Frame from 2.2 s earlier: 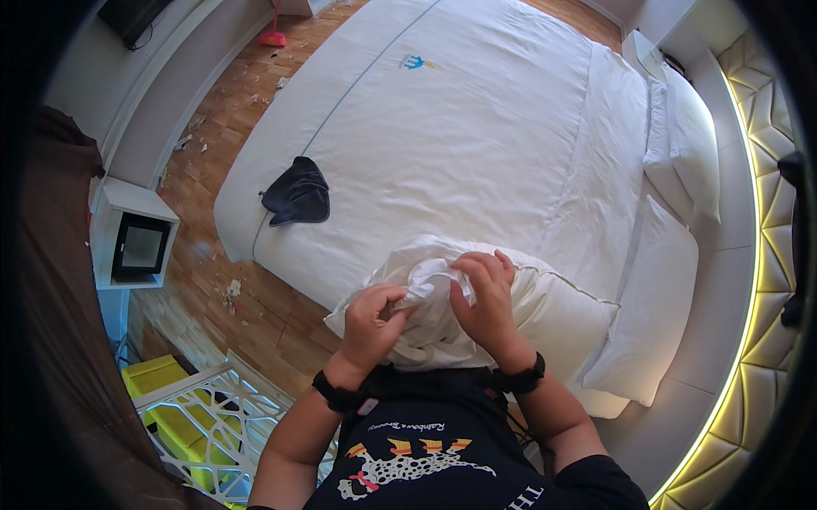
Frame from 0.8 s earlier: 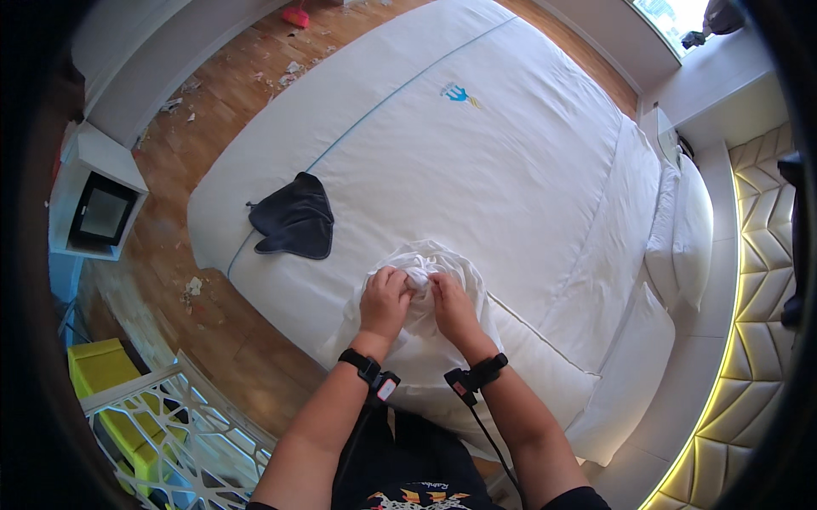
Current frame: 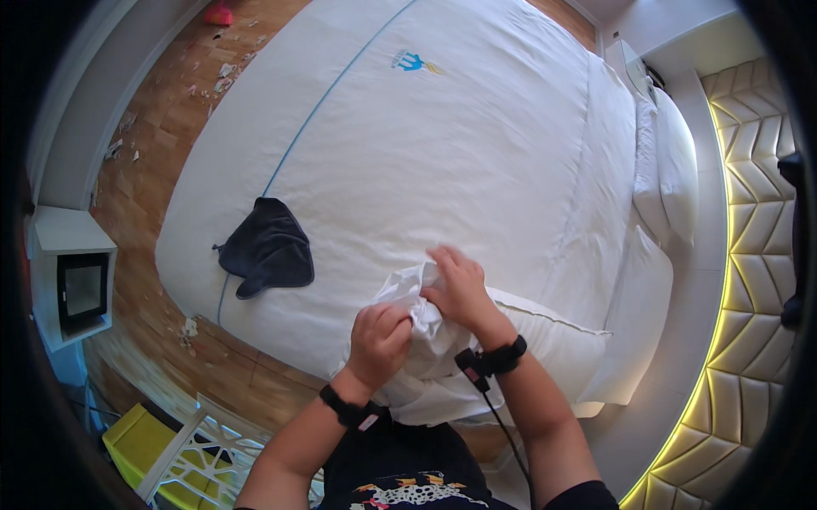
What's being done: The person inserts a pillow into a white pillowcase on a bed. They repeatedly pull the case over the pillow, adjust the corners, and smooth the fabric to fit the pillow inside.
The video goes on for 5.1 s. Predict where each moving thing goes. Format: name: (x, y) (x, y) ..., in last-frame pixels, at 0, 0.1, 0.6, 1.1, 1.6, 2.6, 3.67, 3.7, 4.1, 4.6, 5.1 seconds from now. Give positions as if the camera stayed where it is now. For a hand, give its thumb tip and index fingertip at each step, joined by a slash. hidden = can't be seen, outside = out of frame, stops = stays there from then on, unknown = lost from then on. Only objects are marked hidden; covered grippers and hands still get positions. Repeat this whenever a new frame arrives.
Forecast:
white pillowcase: (424, 342) (429, 356) (453, 385) (508, 434) (485, 432) (489, 424) (476, 405) (477, 405) (507, 414) (510, 431) (506, 429)
left hand: (408, 332)/(410, 324) (400, 357)/(405, 348) (420, 404)/(424, 397) (457, 441)/(472, 438) (478, 445)/(472, 438) (477, 419)/(487, 412) (364, 396)/(353, 390) (365, 396)/(353, 391) (437, 400)/(434, 396) (487, 420)/(492, 408) (510, 409)/(510, 391)
right hand: (423, 281)/(432, 255) (419, 306)/(427, 293) (471, 317)/(483, 321) (518, 397)/(537, 368) (465, 405)/(466, 400) (460, 401)/(460, 393) (558, 365)/(557, 357) (555, 366)/(556, 358) (583, 380)/(587, 375) (559, 398)/(561, 392) (546, 405)/(548, 395)

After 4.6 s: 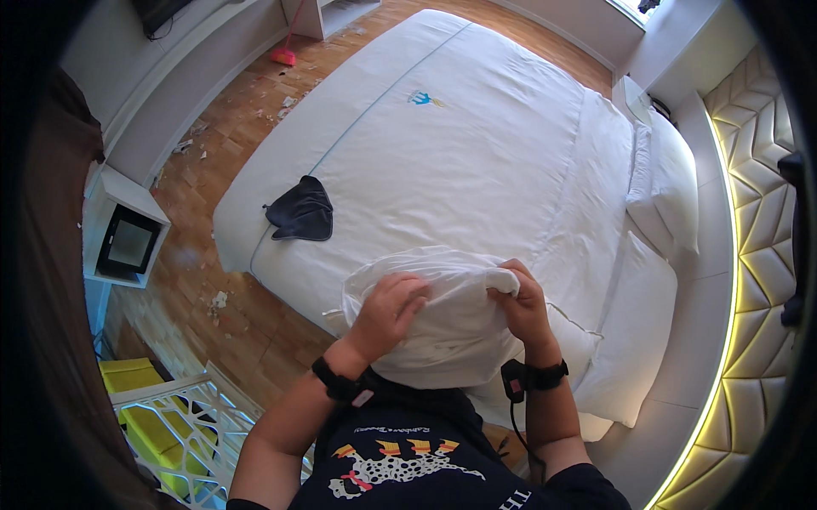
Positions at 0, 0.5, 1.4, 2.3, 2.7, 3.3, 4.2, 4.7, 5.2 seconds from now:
white pillowcase: (440, 319) (440, 323) (434, 296) (419, 289) (421, 287) (426, 282) (426, 256) (422, 257) (424, 248)
left hand: (420, 303)/(423, 285) (450, 313)/(450, 294) (409, 259)/(403, 267) (382, 301)/(377, 299) (368, 311)/(351, 292) (378, 299)/(368, 294) (384, 305)/(367, 286) (372, 306)/(359, 299) (384, 293)/(378, 288)
right hand: (486, 292)/(487, 284) (471, 291)/(470, 278) (445, 369)/(438, 356) (460, 247)/(451, 244) (477, 240)/(466, 233) (483, 238)/(470, 223) (413, 264)/(407, 261) (385, 285)/(379, 261) (400, 308)/(393, 291)

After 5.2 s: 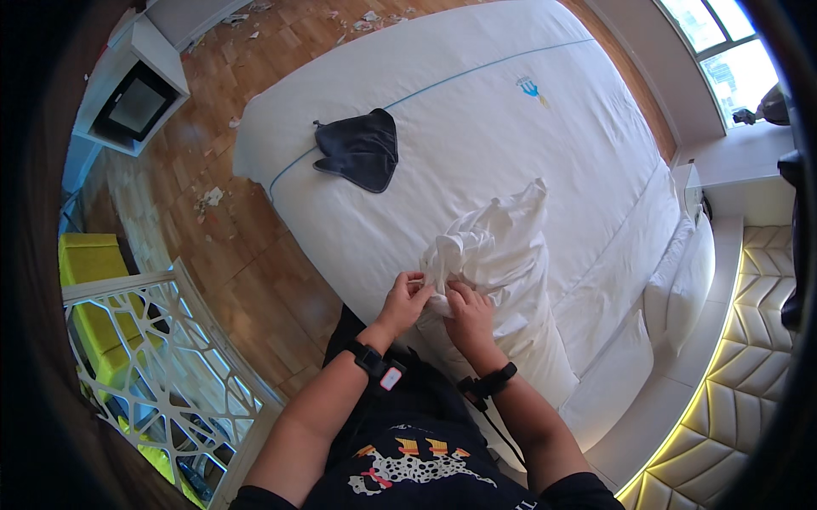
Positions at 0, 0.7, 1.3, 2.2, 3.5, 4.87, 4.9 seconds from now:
white pillowcase: (495, 261) (500, 262) (520, 266) (509, 265) (462, 253) stops
left hand: (432, 288)/(422, 276) (444, 299)/(436, 287) (470, 309)/(462, 296) (455, 300)/(436, 293) (431, 307)/(423, 302) (417, 283)/(413, 294) (417, 283)/(412, 296)
right hand: (445, 313)/(446, 293) (461, 306)/(456, 294) (493, 302)/(492, 292) (466, 307)/(468, 300) (462, 304)/(458, 297) (447, 279)/(443, 271) (444, 279)/(440, 272)

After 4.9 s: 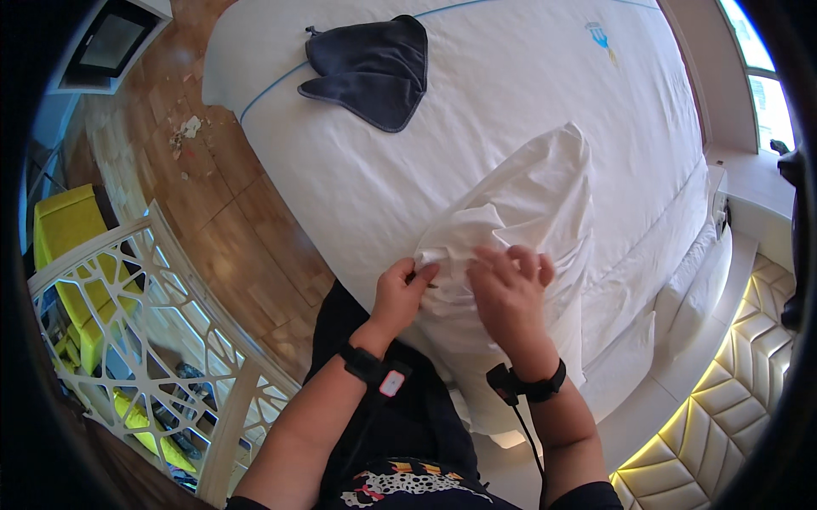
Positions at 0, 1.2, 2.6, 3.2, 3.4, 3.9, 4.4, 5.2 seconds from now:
white pillowcase: (513, 236) (520, 237) (519, 233) (521, 236) (530, 237) (645, 323) (676, 431) (667, 487)
cream bare pillow: (498, 363) (498, 363) (498, 363) (498, 363) (498, 363) (617, 426) (615, 494) outside
left hand: (435, 268)/(425, 283) (437, 297)/(436, 291) (427, 282)/(429, 276) (443, 269)/(444, 273) (444, 275)/(436, 271) (613, 340)/(598, 353) (690, 433)/(671, 439) outside
right hand: (479, 281)/(476, 271) (454, 280)/(457, 273) (451, 270)/(453, 258) (454, 286)/(456, 277) (463, 301)/(467, 286) (557, 387)/(570, 382) (581, 461)/(600, 467) (561, 481)/(584, 487)

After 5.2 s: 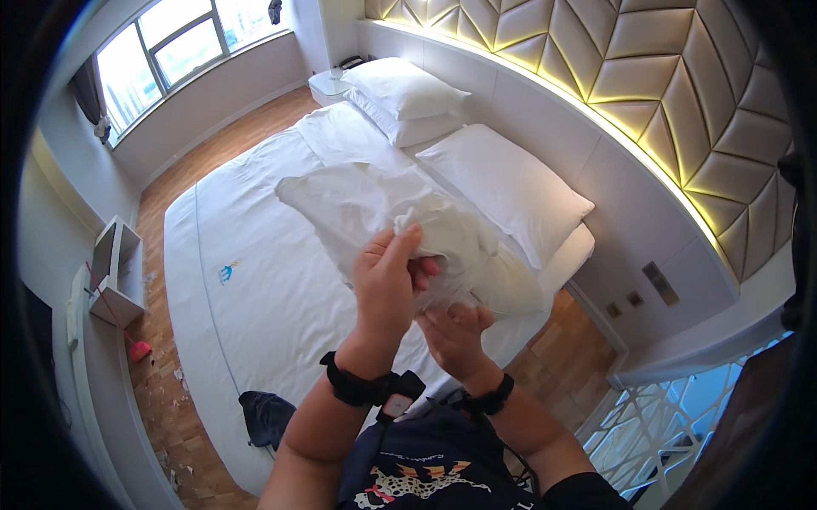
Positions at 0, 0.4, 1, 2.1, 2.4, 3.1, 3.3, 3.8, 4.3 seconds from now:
white pillowcase: (389, 229) (394, 274) (377, 285) (360, 366) (346, 371) (385, 377) (367, 378) (359, 360) (368, 380)
cream bare pillow: (492, 268) (483, 276) (470, 273) (438, 320) (435, 328) (449, 328) (440, 328) (449, 313) (464, 322)
left hand: (412, 223)/(426, 240) (359, 246)/(371, 256) (307, 307)/(314, 316) (340, 418)/(325, 414) (372, 382)/(360, 375) (338, 359)/(330, 370) (324, 357)/(321, 366) (268, 370)/(272, 375) (284, 396)/(289, 398)
right hand: (428, 329)/(418, 314) (466, 333)/(464, 327) (464, 300)/(469, 303) (420, 359)/(422, 349) (372, 369)/(376, 359) (420, 369)/(422, 364) (375, 357)/(376, 349) (409, 286)/(416, 285) (421, 322)/(428, 320)

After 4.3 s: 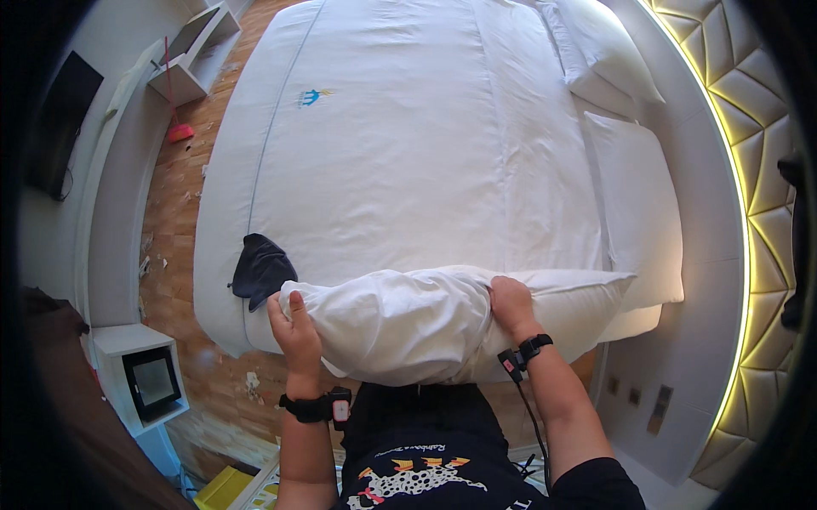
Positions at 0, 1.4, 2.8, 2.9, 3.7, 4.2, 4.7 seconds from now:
white pillowcase: (396, 323) (325, 314) (336, 314) (336, 314) (361, 338) (380, 316) (371, 287)
cream bare pillow: (523, 319) (446, 290) (451, 284) (449, 285) (457, 285) (486, 289) (476, 278)
left hand: (291, 294)/(296, 295) (360, 330)/(350, 328) (371, 331)/(367, 325) (348, 314)/(346, 307) (338, 331)/(325, 347) (332, 294)/(321, 283) (403, 310)/(394, 272)
right hand: (487, 289)/(494, 291) (398, 353)/(371, 323) (364, 323)/(374, 312) (364, 316)/(374, 306) (396, 265)/(404, 250) (456, 286)/(460, 268) (476, 308)/(481, 306)

